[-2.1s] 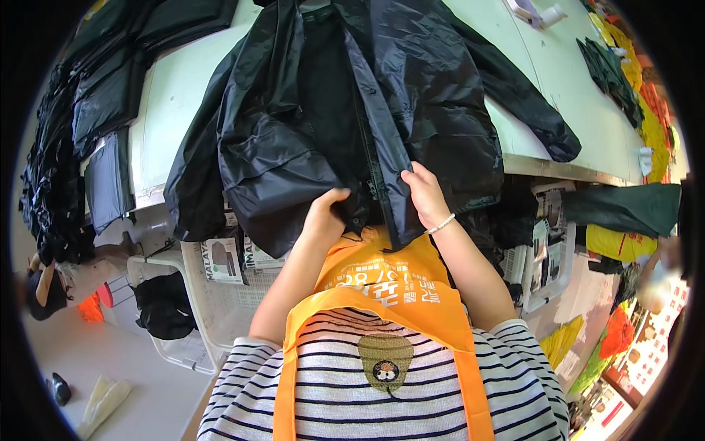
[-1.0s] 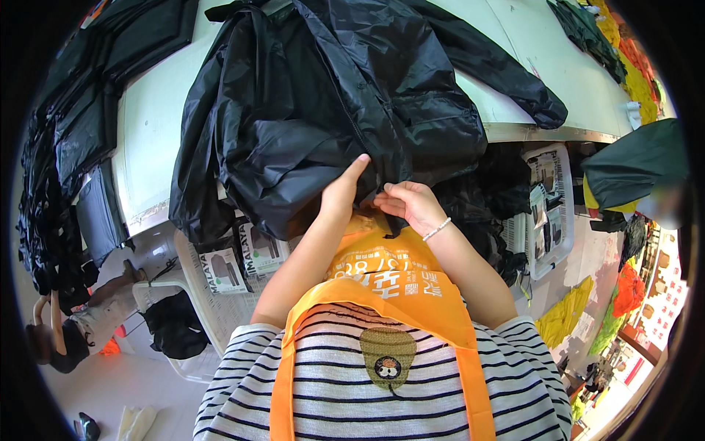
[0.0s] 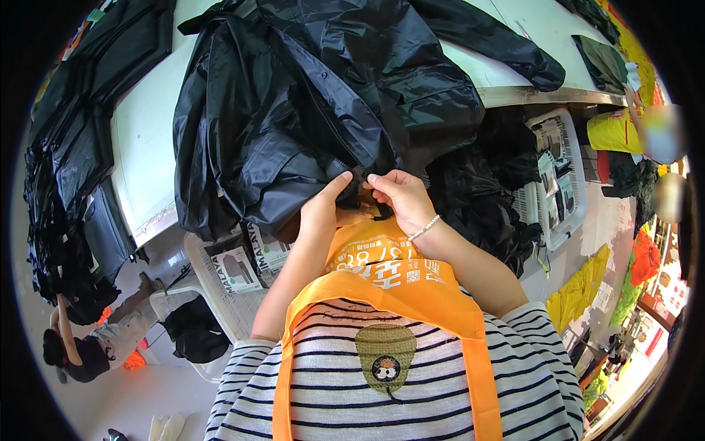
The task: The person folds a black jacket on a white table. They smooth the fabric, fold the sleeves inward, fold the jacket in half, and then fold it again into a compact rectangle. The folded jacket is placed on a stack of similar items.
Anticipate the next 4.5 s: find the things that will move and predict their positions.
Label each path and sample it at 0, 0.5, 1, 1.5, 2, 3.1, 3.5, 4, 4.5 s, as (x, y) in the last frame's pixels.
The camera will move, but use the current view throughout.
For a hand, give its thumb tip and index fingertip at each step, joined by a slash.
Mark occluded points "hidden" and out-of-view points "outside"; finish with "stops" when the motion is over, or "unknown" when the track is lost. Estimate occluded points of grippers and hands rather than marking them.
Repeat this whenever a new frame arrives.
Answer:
black jacket: (331, 99) (331, 106) (332, 104) (327, 102) (312, 100) (316, 72) (317, 44) (300, 45) (282, 50)
left hand: (346, 175)/(361, 184) (350, 175)/(360, 186) (353, 177)/(361, 192) (353, 191)/(363, 193) (364, 206)/(372, 210) (248, 29)/(242, 25) (245, 47)/(237, 44) (208, 20)/(209, 19) (223, 56)/(218, 46)
right hand: (371, 178)/(377, 185) (374, 180)/(379, 187) (376, 181)/(376, 186) (373, 184)/(376, 190) (356, 186)/(352, 182) outside outside outside outside

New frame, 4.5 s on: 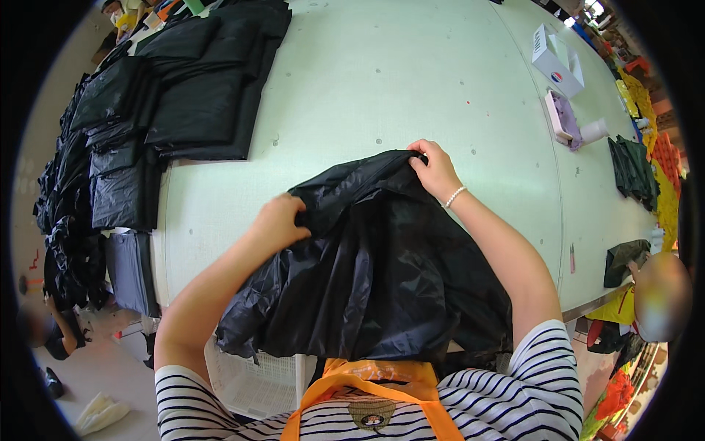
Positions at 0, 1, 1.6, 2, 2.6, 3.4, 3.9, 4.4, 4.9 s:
black jacket: (363, 265) (369, 262) (383, 250) (379, 257) (381, 254) (363, 258) stops
pink thread snips: (572, 258) (572, 258) (572, 258) (566, 253) (409, 165) (395, 172) (382, 175) (396, 166) (391, 181)
left hand: (304, 233)/(301, 211) (286, 180)/(286, 188) (364, 173)/(360, 168) (368, 189)/(366, 185) (386, 192)/(381, 186) (387, 189)/(372, 188) (389, 196)/(380, 196) stops
right hand: (413, 160)/(410, 152) (425, 147)/(424, 145) (539, 212)/(544, 203) (564, 257)/(568, 257) (406, 180)/(402, 175) (410, 177)/(416, 172) (395, 189)/(394, 185) (412, 172)/(419, 177) (411, 179)/(419, 177)

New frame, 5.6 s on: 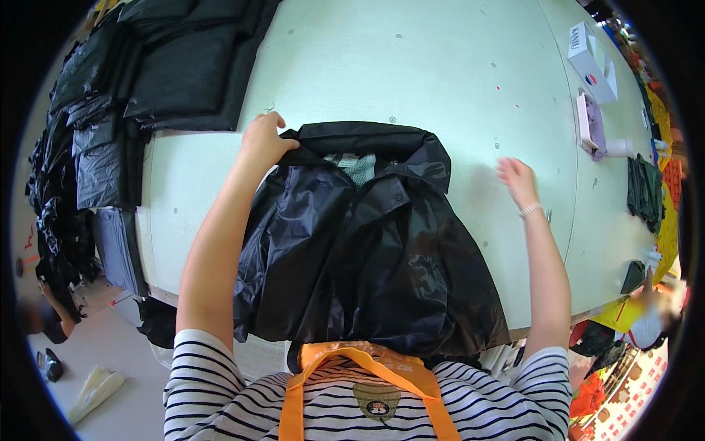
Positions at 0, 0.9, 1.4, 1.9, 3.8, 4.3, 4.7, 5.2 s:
black jacket: (358, 248) (352, 231) (350, 242) (350, 244) (382, 245) (381, 245) (362, 240) (348, 237)
pink thread snips: (550, 217) (550, 217) (550, 217) (550, 217) (456, 141) (446, 130) (538, 217) (539, 228)
left hand: (294, 149)/(280, 137) (330, 110)/(323, 108) (339, 164)/(318, 169) (334, 163)/(317, 168) (387, 95)/(394, 103) (383, 95)/(384, 97) (333, 170)/(307, 182) (343, 162)/(332, 166)
right hand: (502, 161)/(500, 163) (396, 118)/(410, 108) (370, 180)/(372, 170) (359, 188)/(361, 184) (419, 136)/(426, 128) (425, 130)/(430, 126) (534, 213)/(541, 211) (362, 166)/(367, 163)

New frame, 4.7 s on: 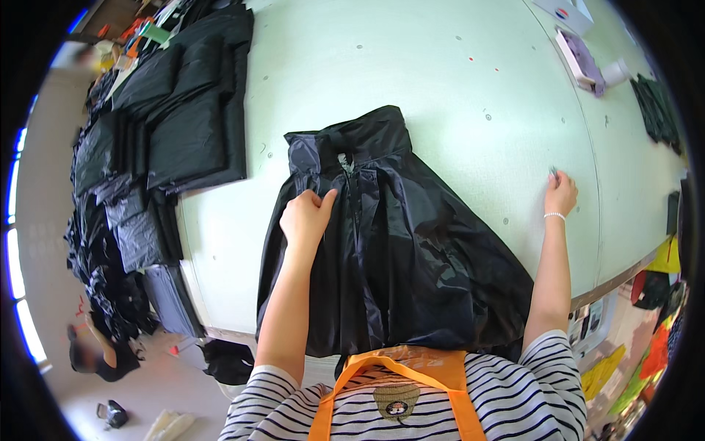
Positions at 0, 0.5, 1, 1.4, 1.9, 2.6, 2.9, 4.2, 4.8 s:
black jacket: (380, 248) (368, 248) (366, 253) (365, 256) (371, 264) (370, 246) (378, 241) (374, 250) (380, 245)
left hand: (335, 191)/(317, 208) (347, 180)/(339, 187) (338, 179)/(339, 185) (338, 181)/(342, 189) (316, 221)/(300, 204) (302, 268)/(273, 246) (296, 223)/(269, 205) (366, 251)/(357, 230) (316, 267)/(293, 246)
right hand: (551, 174)/(557, 170) (361, 179)/(365, 175) (342, 186)/(347, 183) (344, 185)/(352, 184) (352, 181)/(367, 185) (458, 224)/(473, 195) (468, 174)/(481, 146) (375, 222)/(382, 217) (463, 237)/(478, 213)

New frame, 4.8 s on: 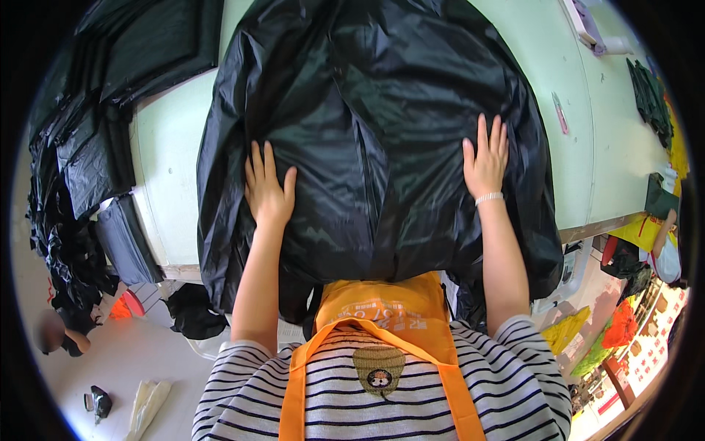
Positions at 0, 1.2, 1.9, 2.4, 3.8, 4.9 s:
black jacket: (374, 138) (371, 115) (369, 171) (377, 174) (347, 128) (577, 402)
pink thread snips: (560, 114) hidden hidden hidden (556, 106) (600, 139)
left hand: (293, 168)/(266, 143) (356, 123)/(353, 135) (361, 264)/(370, 266) (383, 272)/(387, 270) (274, 288)/(257, 296) outside
right hand: (466, 141)/(483, 116) (354, 141)/(365, 137) (374, 260)/(382, 245) (403, 272)/(403, 256) (552, 115)/(555, 105) (506, 113)/(514, 94)

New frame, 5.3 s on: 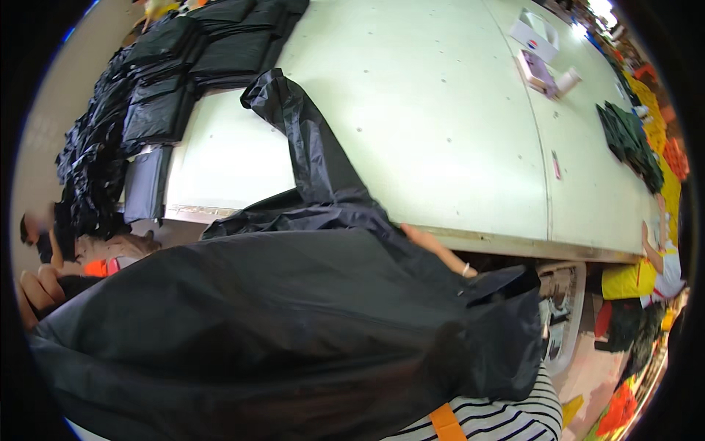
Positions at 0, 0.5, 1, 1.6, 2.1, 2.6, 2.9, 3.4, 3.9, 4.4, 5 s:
black jacket: (286, 320) (389, 354) (443, 182) (363, 151) (367, 141) (375, 138) (380, 183) (368, 152) (367, 152) (370, 155) (380, 163)
left hand: (46, 316)/(50, 255) (216, 349)/(218, 325) (230, 298)/(238, 296) (281, 193)/(249, 187) (221, 122)/(199, 119) (269, 51)/(263, 60) (271, 56)/(252, 48) (265, 147)/(252, 130) (290, 134)/(277, 113) (277, 220)/(252, 212) (251, 241)/(260, 244)
right hand: (394, 236)/(388, 216) (351, 199)/(351, 159) (516, 51)/(518, 10) (404, 158)/(404, 133) (450, 101)/(451, 95) (523, 82)/(526, 80) (522, 99)/(530, 98) (442, 141)/(453, 120) (410, 135)/(416, 112) (433, 152)/(441, 130) (529, 215)/(533, 218)

